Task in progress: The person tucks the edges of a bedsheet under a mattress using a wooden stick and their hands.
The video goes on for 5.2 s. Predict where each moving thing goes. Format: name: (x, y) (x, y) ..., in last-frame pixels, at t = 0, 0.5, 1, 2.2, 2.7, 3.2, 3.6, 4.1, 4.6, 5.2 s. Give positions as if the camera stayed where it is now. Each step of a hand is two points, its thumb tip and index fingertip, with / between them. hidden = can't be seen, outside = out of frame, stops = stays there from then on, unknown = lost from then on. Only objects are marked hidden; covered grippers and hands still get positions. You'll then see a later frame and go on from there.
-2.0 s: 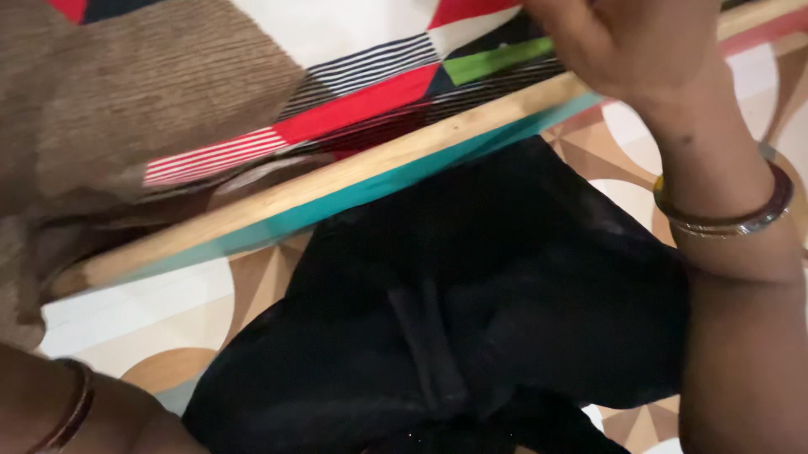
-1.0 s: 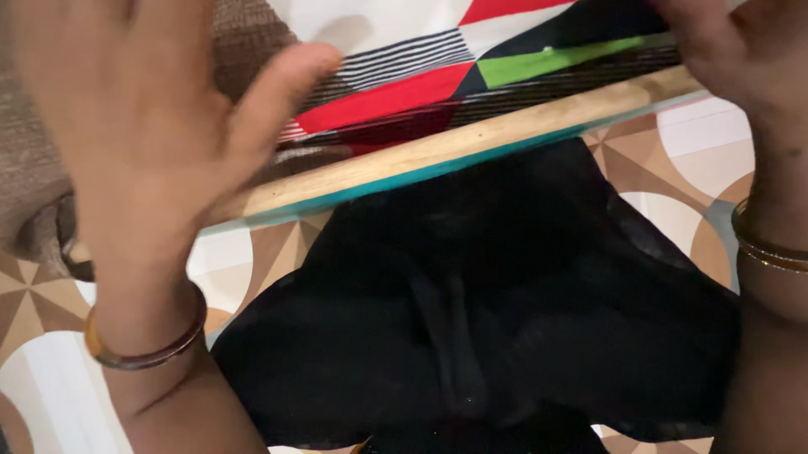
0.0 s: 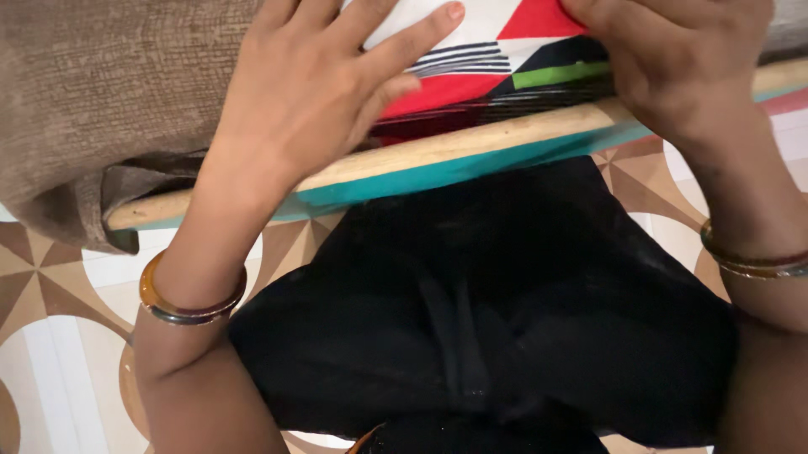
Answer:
brown bedsheet with colorful geometric pattern: (417, 57) (420, 59) (433, 63) (368, 62) (445, 47) (512, 34) (527, 15) (434, 48) (476, 36) outside
left hand: (390, 69)/(435, 13) (400, 83)/outside (402, 94)/(396, 10) (277, 182)/(285, 126) unknown
right hand: (589, 34)/(594, 8) (624, 73)/(640, 25) (613, 74)/(644, 21) (700, 42)/(692, 41) unknown

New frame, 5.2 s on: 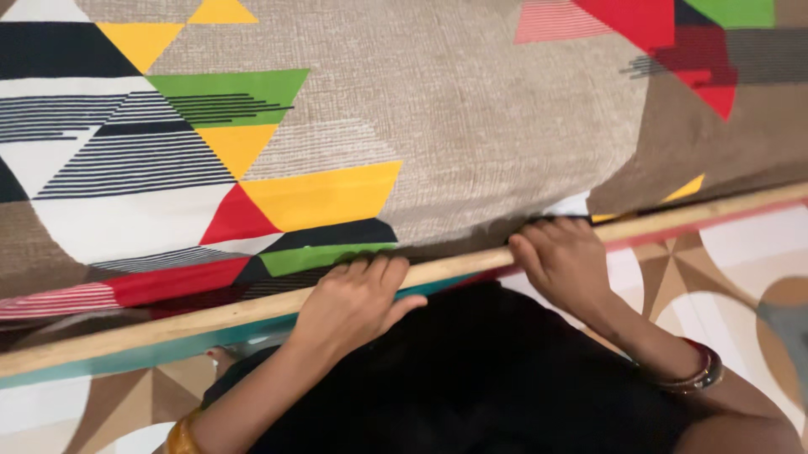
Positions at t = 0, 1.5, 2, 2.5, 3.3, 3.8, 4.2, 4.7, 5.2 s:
brown bedsheet with colorful geometric pattern: (391, 132) (507, 124) (484, 146) (463, 167) (481, 154) (488, 159) (499, 159) (511, 134) (512, 87)
left hand: (422, 304)/(390, 274) (500, 121)/(488, 72) unknown
right hand: (514, 241)/(524, 245) (565, 114)/(562, 58) unknown

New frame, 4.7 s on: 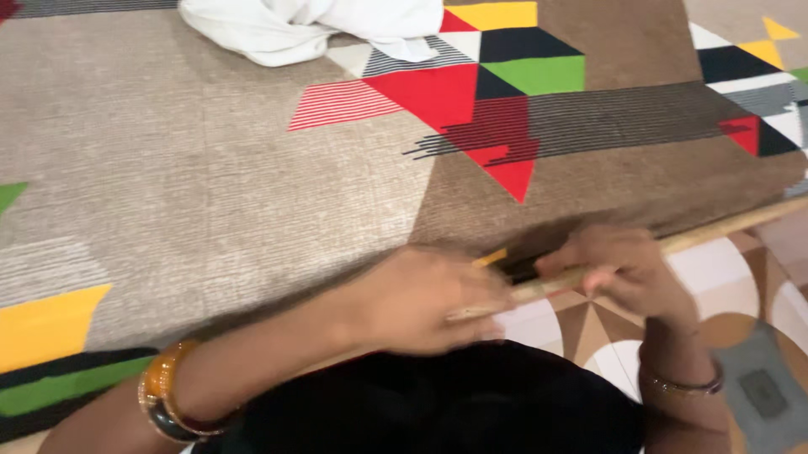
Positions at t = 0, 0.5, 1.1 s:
brown bedsheet with colorful geometric pattern: (366, 164) (360, 112) (344, 156)
left hand: (492, 322)/(510, 280) (426, 203)/(431, 141) (359, 296)/(392, 252)
right hand: (567, 268)/(542, 251) (480, 195)/(478, 119) (485, 327)/(457, 256)

